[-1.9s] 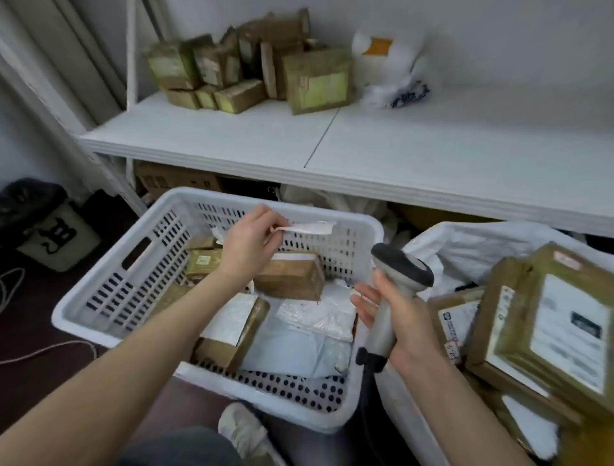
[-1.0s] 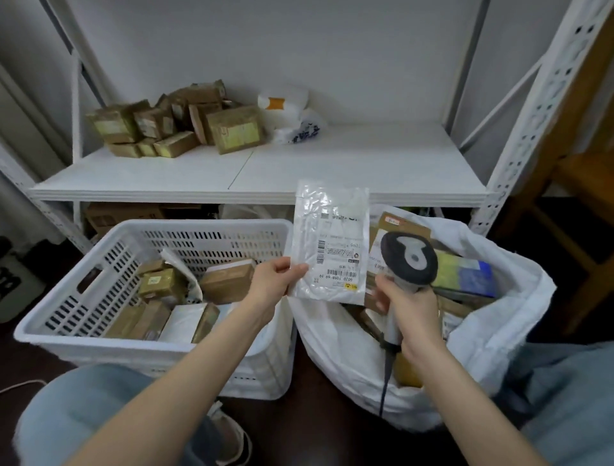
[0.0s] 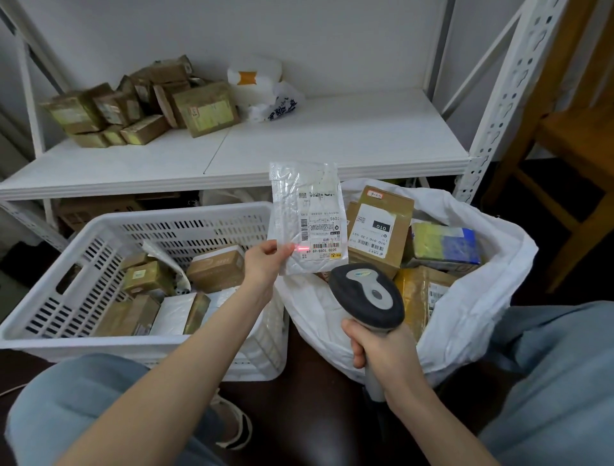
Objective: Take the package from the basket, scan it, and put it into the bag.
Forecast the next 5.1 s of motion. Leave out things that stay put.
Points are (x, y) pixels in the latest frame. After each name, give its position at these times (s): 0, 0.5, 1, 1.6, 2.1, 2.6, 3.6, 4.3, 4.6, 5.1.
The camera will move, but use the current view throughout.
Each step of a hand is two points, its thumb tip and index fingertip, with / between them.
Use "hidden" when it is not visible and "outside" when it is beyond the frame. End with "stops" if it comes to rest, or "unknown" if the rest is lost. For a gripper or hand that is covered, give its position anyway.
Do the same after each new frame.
handheld barcode scanner: (371, 327) (368, 326) (367, 326) (374, 306) (358, 264) (247, 250) (240, 257) (240, 257) (265, 233) (344, 231)
flat white plastic mailer: (309, 218) (308, 217) (304, 219) (300, 202) (325, 223) (309, 219) stops
brown cardboard box with white label: (217, 269) (217, 269) (217, 269) (217, 269) (217, 269) (217, 269) (196, 280) (205, 271) (202, 227) (291, 252)
left hand: (293, 244)/(293, 247) (294, 245)/(294, 248) (289, 245)/(290, 247) (277, 222)/(279, 232) (304, 230)/(308, 218) (215, 278)/(209, 264) (215, 288)/(188, 277) (211, 281)/(196, 290) (193, 262)/(175, 237) (244, 250)/(243, 193)
right hand: (345, 323)/(356, 350) (340, 321)/(350, 346) (337, 321)/(346, 340) (344, 298)/(347, 310) (334, 256)/(335, 266) (227, 244)/(229, 248) (225, 251)/(225, 252) (224, 252)/(225, 253) (249, 220)/(248, 225) (323, 227)/(309, 237)

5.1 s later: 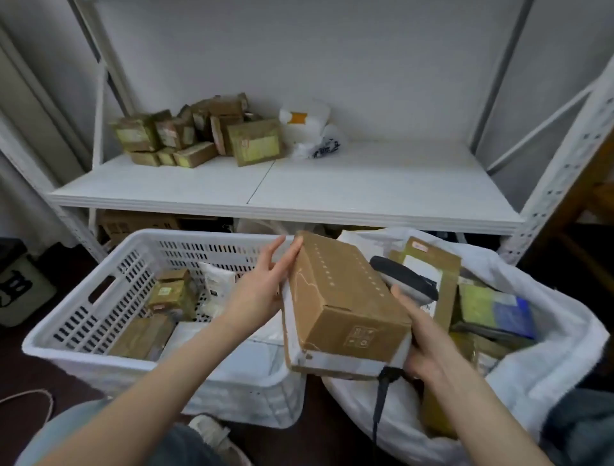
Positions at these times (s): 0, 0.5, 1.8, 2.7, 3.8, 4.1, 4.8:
handheld barcode scanner: (405, 293) (445, 313) (435, 317) (413, 364) (484, 316) (468, 319) (457, 276)
brown cardboard box with white label: (343, 306) (370, 312) (375, 315) (345, 298) (366, 285) (379, 291) (382, 293)
left hand: (289, 292)/(301, 238) (334, 266)/(344, 272) (364, 335)/(360, 307) (340, 316)/(320, 287) (363, 280)/(344, 276) (398, 296)/(364, 267) (408, 233)/(400, 224)
right hand: (384, 286)/(365, 293) (408, 306)/(416, 291) (399, 312)/(403, 304) (378, 346)/(380, 370) (454, 295)/(456, 304) (440, 298)/(441, 305) (437, 260)/(445, 267)

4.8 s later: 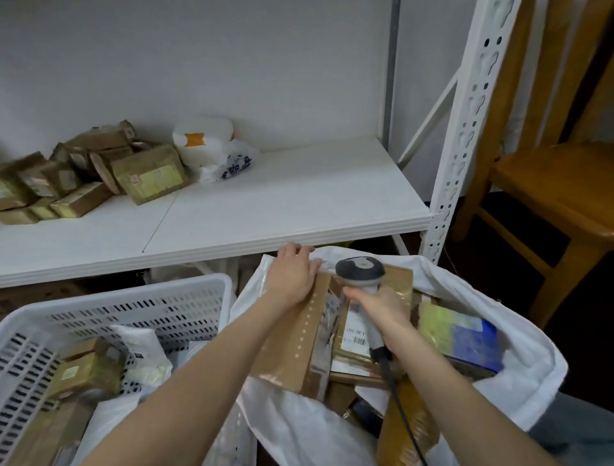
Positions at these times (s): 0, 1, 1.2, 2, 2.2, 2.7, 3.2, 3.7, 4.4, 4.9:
handheld barcode scanner: (366, 300) (364, 291) (366, 291) (571, 373) (523, 327) (438, 309) (410, 316) (418, 317) (455, 254) (490, 185)
brown cardboard box with white label: (299, 331) (284, 345) stops
large white woven sack: (393, 365) (391, 325) (401, 336) (384, 387) (402, 398) (359, 429) (351, 409) (357, 408) (360, 387) (371, 358)
left hand: (316, 257)/(309, 246) (341, 199)/(337, 201) (326, 215)/(330, 213) (484, 312)/(487, 284) (442, 296)/(440, 269) (285, 312)/(278, 284) (245, 324)/(229, 303) (251, 324)/(234, 299) (243, 243)/(238, 229) (254, 191)/(252, 172)
right hand: (343, 286)/(354, 291) (338, 279)/(348, 285) (341, 280)/(350, 283) (535, 362)/(547, 361) (497, 333)/(506, 317) (422, 314)/(430, 300) (398, 319)/(408, 313) (406, 326)/(413, 316) (431, 255)/(450, 244) (449, 196)/(471, 182)

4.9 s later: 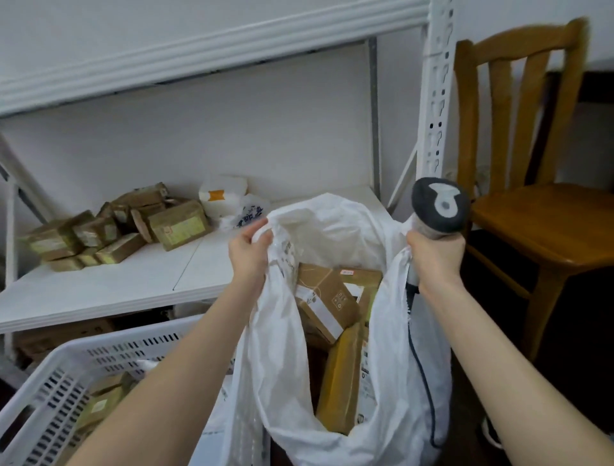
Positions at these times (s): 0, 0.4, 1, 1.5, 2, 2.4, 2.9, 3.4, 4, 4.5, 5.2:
handheld barcode scanner: (434, 226) (438, 246) (385, 236) (432, 163) (435, 226) (410, 266) (382, 269) (399, 267) (453, 350) (401, 303) (418, 303)
flat white plastic mailer: (284, 254) (272, 272) (292, 267) (293, 219) (265, 269) (287, 302) (270, 320) (318, 353) stops
large white woven sack: (345, 336) (346, 344) (333, 351) (339, 309) (341, 350) (349, 370) (331, 373) (342, 387) (372, 389) (359, 378) (366, 359)
left hand: (269, 236)/(267, 222) (247, 250)/(251, 237) (264, 256)/(249, 236) (262, 207)/(256, 187) (235, 258)/(243, 237) (275, 291)/(260, 266) (266, 329)/(248, 288) (291, 317)/(284, 279) (368, 373)/(358, 351) (361, 323)/(370, 294) (344, 308)/(348, 278)
right hand: (406, 234)/(422, 223) (417, 252)/(433, 238) (363, 245)/(375, 232) (400, 170)/(427, 157) (409, 232)/(423, 219) (392, 272)/(403, 262) (363, 277)/(369, 264) (381, 277)/(385, 262) (439, 363)/(444, 351) (385, 305)/(391, 297) (405, 309)/(409, 302)

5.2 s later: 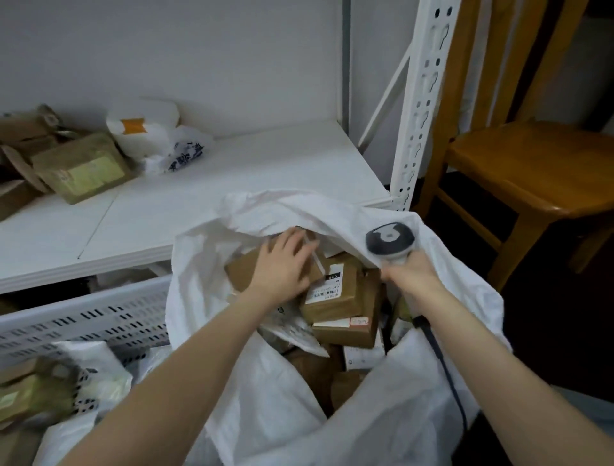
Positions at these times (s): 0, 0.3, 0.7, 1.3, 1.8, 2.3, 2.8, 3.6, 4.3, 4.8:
handheld barcode scanner: (399, 267) (425, 318) (427, 343) (443, 395) (336, 358) (165, 419) (105, 397) (109, 370) (93, 376) (84, 357)
brown cardboard box with white label: (273, 266) (285, 259) stops
white bubble mailer with 010 label: (96, 375) (96, 375) (96, 375) (96, 375) (96, 375) (96, 375) (96, 375) (89, 360) (89, 363) (25, 271)
large white woven sack: (336, 336) (344, 365) (359, 393) (359, 387) (376, 379) (367, 298) stops
left hand: (308, 275)/(313, 238) (288, 323)/(282, 283) (326, 386)/(311, 337) (282, 440)/(272, 411) (246, 379)/(236, 345) (115, 421)/(104, 392) (102, 440)/(100, 449) (84, 379)/(72, 361) (28, 341)/(25, 346) outside
right hand: (383, 276)/(388, 266) (410, 329)/(415, 309) (405, 352)/(407, 336) (425, 402)/(425, 388) (307, 360)/(307, 356) (134, 425)/(130, 431) (86, 403)/(81, 404) (93, 374)/(88, 375) (75, 379)/(69, 381) (34, 351)/(49, 349)

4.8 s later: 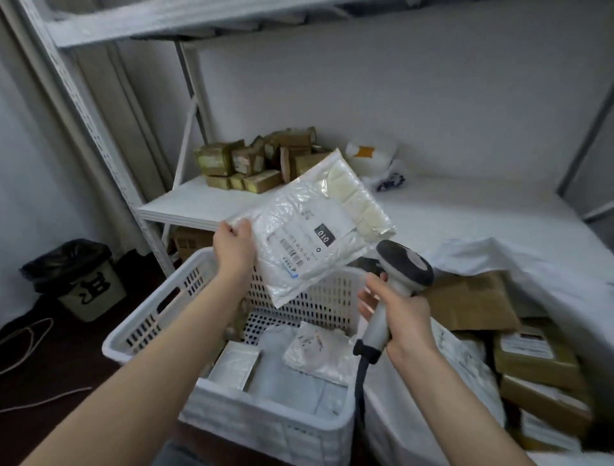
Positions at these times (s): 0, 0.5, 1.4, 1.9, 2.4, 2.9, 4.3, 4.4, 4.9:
handheld barcode scanner: (390, 296) (551, 337) outside outside outside outside (314, 320) (307, 327) (306, 335)
white bubble mailer with 010 label: (312, 228) (453, 298) (433, 289) (438, 290) (441, 290) (452, 292) (487, 412) (487, 412) hidden
left hand: (241, 219)/(244, 225) (412, 318)/(407, 320) (418, 336)/(416, 334) (423, 335)/(419, 330) (427, 336)/(423, 331) (437, 339)/(434, 334) (271, 344)/(261, 337) (268, 357)/(253, 348) (250, 361)/(247, 361)
right hand: (363, 278)/(369, 281) (505, 340)/(518, 325) outside outside outside outside (299, 311)/(300, 316) (293, 317)/(294, 320) (293, 325)/(294, 328)

